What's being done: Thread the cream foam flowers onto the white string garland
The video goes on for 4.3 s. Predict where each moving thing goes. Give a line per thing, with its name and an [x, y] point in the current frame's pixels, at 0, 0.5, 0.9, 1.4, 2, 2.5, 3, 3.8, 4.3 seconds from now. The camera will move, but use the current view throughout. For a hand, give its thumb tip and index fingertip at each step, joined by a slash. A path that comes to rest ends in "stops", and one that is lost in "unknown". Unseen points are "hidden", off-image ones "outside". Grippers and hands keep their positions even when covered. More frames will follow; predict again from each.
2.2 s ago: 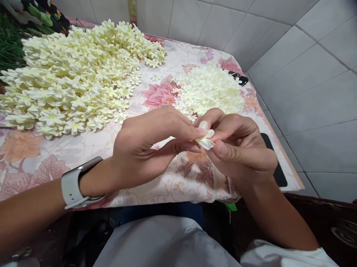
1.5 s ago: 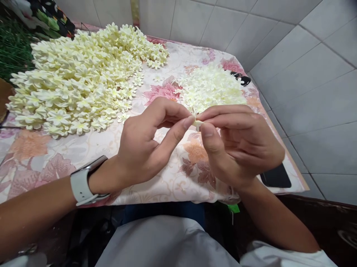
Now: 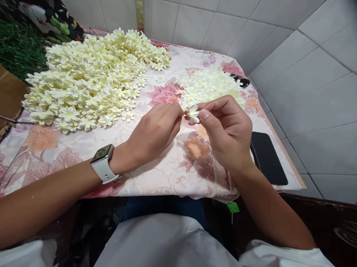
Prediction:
cream foam flower: [192, 113] [191, 114] [194, 111] [187, 115] [222, 97] [202, 112] [205, 128] [205, 130] [201, 128]
left hand: [176, 119]/[179, 125] [191, 117]/[186, 120] [204, 126]/[181, 117] [190, 128]/[178, 111] [193, 116]/[184, 103] [194, 126]/[207, 113] [187, 139]/[222, 123] [183, 143]/[207, 135] unknown
right hand: [198, 110]/[203, 114] [191, 112]/[198, 115] [199, 106]/[205, 111] [193, 113]/[197, 117] [225, 92]/[229, 102] [201, 118]/[206, 118] [199, 136]/[206, 129] [196, 136]/[199, 137] [200, 142]/[202, 144]

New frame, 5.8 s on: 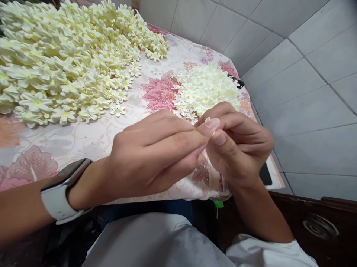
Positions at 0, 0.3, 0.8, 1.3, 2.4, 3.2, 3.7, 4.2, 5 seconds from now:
cream foam flower: [210, 125] [207, 123] [207, 130] [211, 132] [192, 120] [193, 120] [231, 108] [215, 106] [209, 116]
left hand: [195, 147]/[223, 153] [188, 147]/[212, 150] [189, 142]/[218, 145] [190, 142]/[215, 142] [194, 114]/[187, 117] [204, 127]/[185, 118] [196, 113]/[185, 107] [198, 118]/[216, 108] [226, 129]/[221, 106]
right hand: [206, 135]/[201, 137] [208, 135]/[201, 137] [200, 133]/[199, 135] [203, 133]/[200, 138] [190, 129]/[197, 134] [191, 126]/[200, 133] [227, 108]/[231, 124] [208, 114]/[213, 120] [197, 130]/[203, 132]

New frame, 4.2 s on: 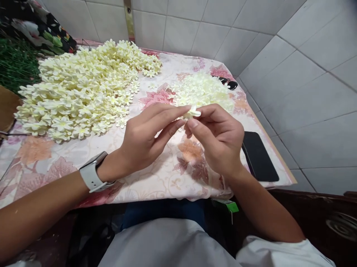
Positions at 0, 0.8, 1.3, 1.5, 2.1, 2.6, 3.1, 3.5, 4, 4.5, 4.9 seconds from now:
cream foam flower: [192, 113] [185, 122] [185, 121] [187, 126] [182, 129] [183, 132] [182, 134] [184, 134] [182, 133] stops
left hand: [181, 123]/[194, 114] [192, 130]/[194, 113] [181, 134]/[187, 127] [182, 133]/[196, 129] [179, 133]/[184, 133] [171, 133]/[184, 135] [166, 137]/[184, 143] [176, 142]/[185, 144] [188, 139]/[183, 139] [191, 134]/[180, 137] [186, 137]/[178, 139]
right hand: [188, 120]/[193, 124] [178, 133]/[183, 134] [176, 136]/[183, 135] [176, 136]/[182, 135] [174, 138]/[181, 137] [176, 143]/[180, 137] [178, 139]/[180, 143] [179, 139]/[181, 142] [178, 139]/[179, 142] [181, 137]/[180, 139] [178, 139]/[178, 141]

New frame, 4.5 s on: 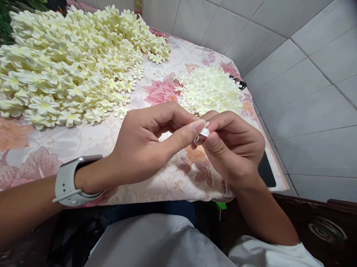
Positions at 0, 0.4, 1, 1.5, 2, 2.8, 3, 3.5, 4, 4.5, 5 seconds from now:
cream foam flower: [203, 131] [202, 132] [205, 126] [197, 133] [197, 132] [201, 136] [201, 137] [195, 134] [202, 129] [197, 135] [198, 133]
left hand: [217, 135]/[202, 138] [209, 138]/[198, 140] [206, 134]/[204, 137] [228, 137]/[200, 137] [221, 142]/[199, 139] [219, 141]/[200, 137] [234, 136]/[205, 129] [214, 133]/[197, 132] [220, 137]/[202, 135] [208, 143]/[192, 147] [238, 139]/[191, 142]
right hand: [201, 138]/[200, 140] [199, 140]/[198, 142] [202, 138]/[194, 139] [193, 142]/[186, 142] [189, 141]/[190, 143] [194, 143]/[190, 144] [195, 143]/[192, 144] [190, 143]/[186, 143] [194, 145]/[197, 140] [185, 140]/[194, 146] [186, 142]/[193, 143]

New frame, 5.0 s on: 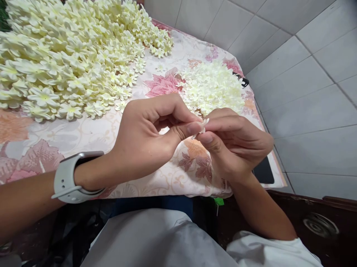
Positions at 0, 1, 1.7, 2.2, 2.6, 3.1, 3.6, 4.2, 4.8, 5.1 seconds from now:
cream foam flower: [203, 126] [204, 126] [201, 116] [230, 102] [211, 118] [212, 122] [211, 116] [218, 123] [195, 128] [200, 125]
left hand: [245, 131]/[195, 136] [223, 133]/[200, 133] [212, 121]/[195, 117] [212, 94]/[196, 99] [207, 125]/[226, 118] [240, 124]/[208, 116] [235, 119]/[210, 119] [242, 129]/[211, 125] [227, 112]/[184, 127] [224, 131]/[175, 142]
right hand: [190, 136]/[197, 136] [199, 135]/[199, 134] [209, 116]/[207, 124] [238, 102]/[232, 114] [208, 121]/[205, 126] [208, 129]/[209, 132] [197, 135]/[222, 114] [223, 115]/[217, 127] [199, 134]/[195, 128] [192, 133]/[195, 141]

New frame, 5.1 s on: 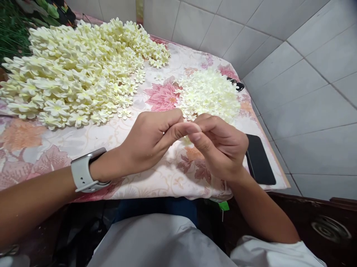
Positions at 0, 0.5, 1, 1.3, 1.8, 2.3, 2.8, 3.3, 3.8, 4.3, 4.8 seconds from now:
cream foam flower: [191, 128] [199, 123] [195, 120] [197, 119] [202, 128] [201, 128] [195, 124] [195, 129] [191, 128] [196, 129] [204, 124]
left hand: [210, 132]/[171, 143] [221, 135]/[195, 134] [217, 123]/[189, 124] [217, 124]/[188, 127] [197, 123]/[187, 135] [198, 120]/[191, 134] [205, 134]/[197, 132] [222, 130]/[200, 129] [202, 128]/[198, 120] [224, 117]/[203, 116] [213, 134]/[211, 125]
right hand: [186, 136]/[189, 143] [196, 127]/[199, 136] [191, 130]/[196, 129] [191, 128]/[194, 130] [207, 129]/[200, 138] [206, 126]/[202, 134] [202, 128]/[200, 139] [199, 135]/[193, 144] [193, 140]/[190, 143] [206, 129]/[197, 141] [211, 126]/[203, 140]

